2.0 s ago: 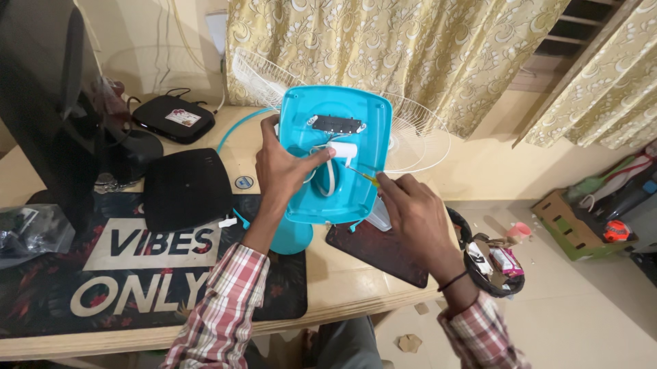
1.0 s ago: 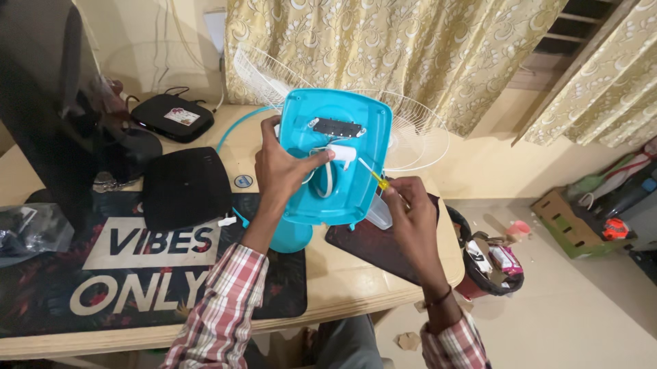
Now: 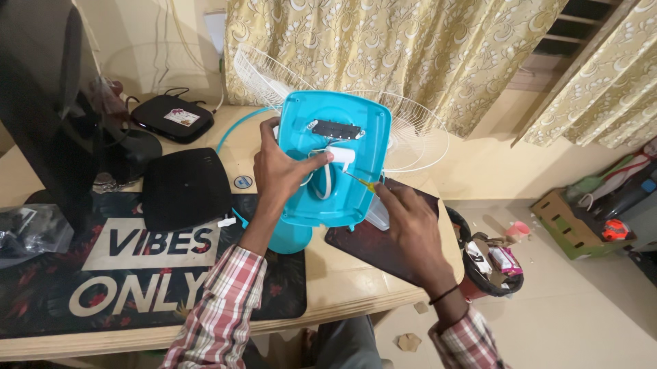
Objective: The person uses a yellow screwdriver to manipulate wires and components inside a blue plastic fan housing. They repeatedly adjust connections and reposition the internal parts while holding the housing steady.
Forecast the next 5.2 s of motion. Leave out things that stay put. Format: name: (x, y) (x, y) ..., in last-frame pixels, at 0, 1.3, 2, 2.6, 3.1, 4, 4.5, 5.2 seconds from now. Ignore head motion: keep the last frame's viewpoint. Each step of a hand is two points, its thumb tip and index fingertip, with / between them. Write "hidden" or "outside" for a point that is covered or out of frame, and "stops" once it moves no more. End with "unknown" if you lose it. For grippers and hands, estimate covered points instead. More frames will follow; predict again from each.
table fan with blue plastic base housing: (334, 158) (326, 152) (327, 153) (322, 151) (315, 158) stops
yellow screwdriver: (370, 186) (370, 186) (369, 183) (361, 177) (370, 185) (353, 192) stops
left hand: (331, 157)/(282, 122) (326, 151)/(273, 118) (325, 152)/(274, 118) (319, 149)/(278, 128) (284, 143)/(276, 142) stops
right hand: (391, 211)/(378, 184) (381, 204)/(380, 184) (379, 201)/(377, 181) (367, 185)/(369, 182) (376, 199)/(375, 186) (364, 210)/(361, 190) stops

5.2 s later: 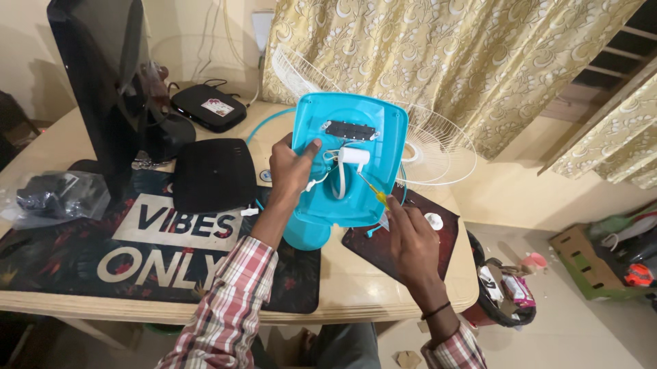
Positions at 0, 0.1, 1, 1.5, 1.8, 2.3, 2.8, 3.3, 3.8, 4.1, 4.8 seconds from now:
table fan with blue plastic base housing: (347, 159) (347, 159) (343, 155) (344, 155) (344, 155) (343, 156) (352, 161) (351, 163) (331, 164) (340, 201) (342, 207)
yellow screwdriver: (381, 196) (382, 195) (383, 190) (388, 188) (388, 188) (385, 183) (393, 182) (394, 197) (417, 226) (392, 229) hidden
left hand: (318, 141)/(314, 141) (319, 142)/(314, 141) (321, 138)/(316, 133) (319, 137)/(316, 132) (319, 137)/(316, 132) (320, 139)/(316, 135) (329, 144)/(322, 137) (330, 147)/(322, 142) (313, 150)/(307, 147) (320, 187)/(312, 186) (288, 213)/(279, 197)
right hand: (390, 216)/(390, 197) (391, 216)/(391, 197) (391, 196)/(390, 204) (394, 203)/(397, 186) (394, 201)/(397, 186) (389, 197)/(393, 185) (384, 201)/(402, 207) (402, 202)/(398, 205) (422, 236)/(419, 232) (394, 236)/(394, 227) (373, 243)/(378, 233)

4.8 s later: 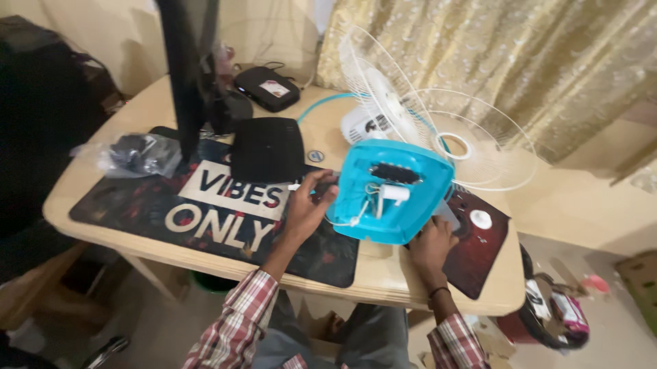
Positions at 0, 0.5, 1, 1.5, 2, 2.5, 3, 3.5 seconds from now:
black plastic base cover: (267, 151) (262, 149) (266, 152) (267, 151) (275, 183) (402, 195) (432, 194) (407, 177)
left hand: (336, 187)/(329, 172) (264, 158)/(227, 144) (262, 156)/(229, 147) (244, 168)/(228, 158) (248, 218)/(225, 203) (342, 210)/(336, 192) (324, 226)/(327, 214) (329, 236)/(324, 232)
right hand: (414, 230)/(420, 221) (411, 230)/(418, 222) (416, 227)/(419, 222) (446, 224)/(451, 212) (399, 222)/(408, 206) (439, 220)/(442, 203) (464, 225)/(464, 213) (435, 206)/(438, 190)

